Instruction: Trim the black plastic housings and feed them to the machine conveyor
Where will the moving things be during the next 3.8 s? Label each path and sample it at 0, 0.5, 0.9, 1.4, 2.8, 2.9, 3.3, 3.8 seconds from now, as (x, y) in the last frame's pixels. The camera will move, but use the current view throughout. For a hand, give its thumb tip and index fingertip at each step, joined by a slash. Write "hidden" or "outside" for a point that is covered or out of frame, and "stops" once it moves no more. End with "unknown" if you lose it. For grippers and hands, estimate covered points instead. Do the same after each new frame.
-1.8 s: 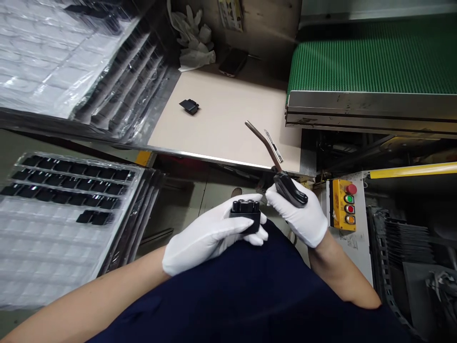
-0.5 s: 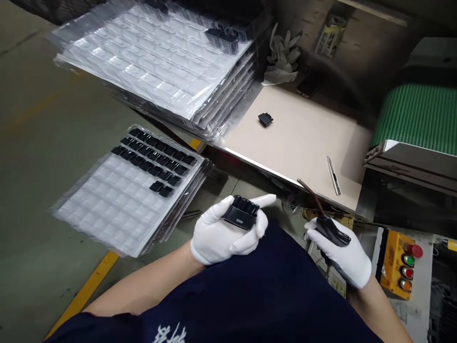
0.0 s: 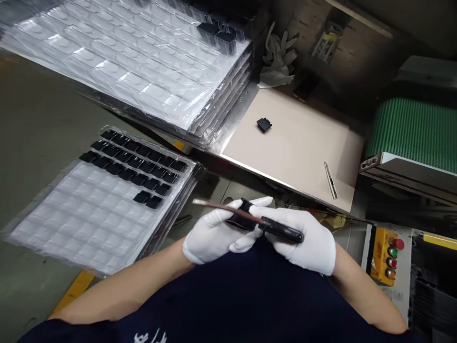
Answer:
black plastic housing: (241, 216) (240, 212) (232, 212) (210, 201) (226, 213) (223, 210) (217, 196) (227, 206)
black air blow gun with bent nozzle: (270, 226) (301, 211) (272, 217) (288, 206) (312, 235) (311, 237) (297, 239) (316, 246)
left hand: (241, 200)/(269, 205) (235, 192)/(273, 201) (230, 190)/(261, 204) (205, 182)/(239, 183) (220, 192)/(255, 196) (217, 190)/(251, 193) (211, 184)/(237, 181) (219, 187)/(251, 189)
right hand: (273, 235)/(251, 208) (285, 225)/(272, 206) (269, 228)/(249, 214) (273, 218)/(268, 211) (303, 242)/(300, 232) (300, 243)/(296, 237) (301, 247)/(295, 253) (305, 251)/(298, 240)

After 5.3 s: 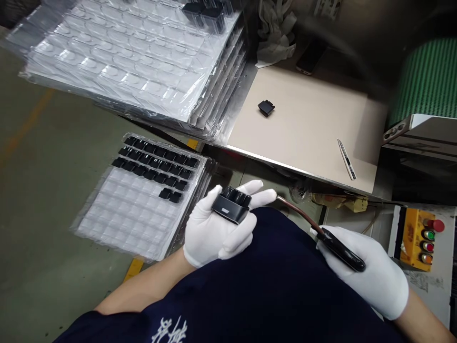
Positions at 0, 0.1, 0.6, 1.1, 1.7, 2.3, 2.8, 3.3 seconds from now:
black plastic housing: (231, 205) (231, 205) (234, 204) (237, 199) (234, 205) (215, 193) (212, 175) (194, 164)
black air blow gun with bent nozzle: (331, 241) (332, 244) (321, 243) (314, 240) (338, 236) (321, 224) (245, 193) (256, 172)
left hand: (221, 183)/(260, 182) (222, 184)/(260, 182) (224, 190)/(256, 179) (228, 188)/(253, 175) (221, 184)/(260, 182) (208, 174)/(239, 169) (205, 159)/(235, 160) (197, 148)/(224, 149)
right hand: (324, 246)/(315, 246) (326, 248)/(313, 244) (319, 252)/(319, 254) (318, 254)/(325, 259) (327, 240)/(317, 226) (310, 229)/(297, 215) (248, 198)/(219, 199) (245, 179)/(230, 152)

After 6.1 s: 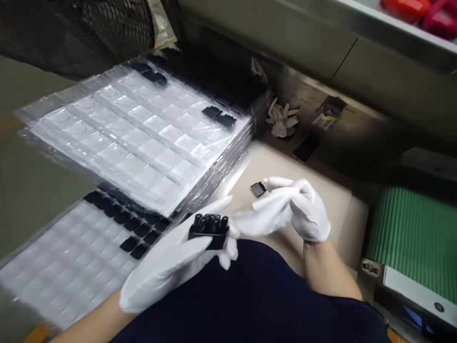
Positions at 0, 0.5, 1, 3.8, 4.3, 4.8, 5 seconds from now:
black plastic housing: (209, 231) (209, 270) (216, 284) (111, 238) (116, 245) stops
black plastic housing: (258, 190) (258, 190) (258, 190) (258, 190) (258, 190) (262, 200) (253, 252)
black air blow gun with bent nozzle: hidden hidden hidden hidden hidden (325, 301) outside
loose white cloth glove: (266, 215) (263, 286) (266, 289) hidden (280, 125) stops
left hand: (210, 234)/(225, 200) (207, 274)/(234, 234) (220, 299)/(232, 238) (114, 241)/(107, 234) (232, 227)/(237, 210) (269, 205)/(265, 202) (266, 262)/(257, 250)
right hand: (291, 192)/(292, 199) (235, 266)/(236, 264) (228, 285)/(239, 285) unknown

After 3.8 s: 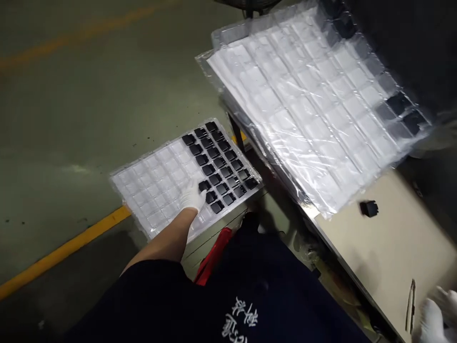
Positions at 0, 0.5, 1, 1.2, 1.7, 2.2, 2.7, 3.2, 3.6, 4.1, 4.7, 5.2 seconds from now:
black plastic housing: (369, 209) (369, 209) (369, 222) (367, 277) (302, 247) (299, 245) (299, 248) (297, 257) (291, 249) (294, 247) (295, 247) (333, 294)
black air blow gun with bent nozzle: hidden hidden (371, 326) outside outside (352, 340) (350, 338) (345, 332) (344, 333) (342, 328) (342, 331) outside
left hand: (208, 190)/(202, 180) (347, 241)/(349, 222) (374, 229)/(369, 223) (378, 291)/(363, 272) (309, 250)/(305, 246) (305, 250)/(303, 244) (305, 254)/(306, 244) (298, 265)/(307, 254) (295, 256)/(299, 246) (299, 254)/(301, 243) (301, 252)/(302, 242) (340, 306)/(338, 286)

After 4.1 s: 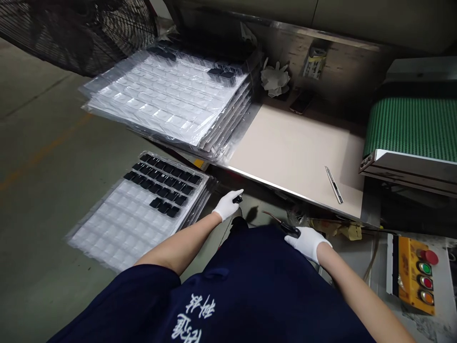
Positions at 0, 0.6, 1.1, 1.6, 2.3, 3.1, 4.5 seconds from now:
black plastic housing: (237, 199) (238, 198) (252, 200) (299, 224) (313, 219) (280, 154) (257, 98)
black air blow gun with bent nozzle: (290, 230) (289, 231) (315, 219) (357, 232) (338, 227) (303, 169) (280, 125)
left hand: (243, 202)/(244, 193) (244, 199)/(243, 193) (256, 203)/(258, 194) (296, 225)/(307, 221) (313, 222)/(320, 216) (294, 166)/(292, 161) (254, 104)/(277, 114)
right hand: (286, 238)/(289, 240) (286, 238)/(287, 238) (306, 226)/(305, 232) (328, 229)/(322, 229) (314, 229)/(312, 227) (284, 170)/(287, 171) (269, 131)/(260, 124)

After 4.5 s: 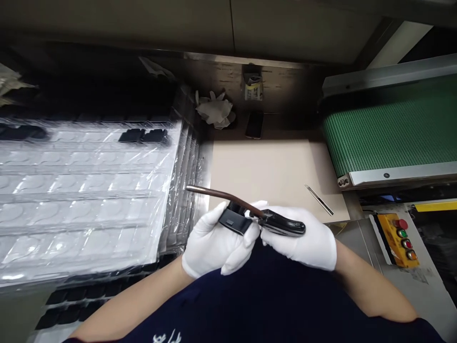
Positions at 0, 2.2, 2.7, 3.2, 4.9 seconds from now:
black air blow gun with bent nozzle: (272, 221) (347, 239) hidden hidden hidden
black plastic housing: hidden hidden hidden outside (428, 236)
right hand: (264, 234)/(252, 239) (344, 232)/(343, 231) (371, 245)/(368, 243) outside unknown

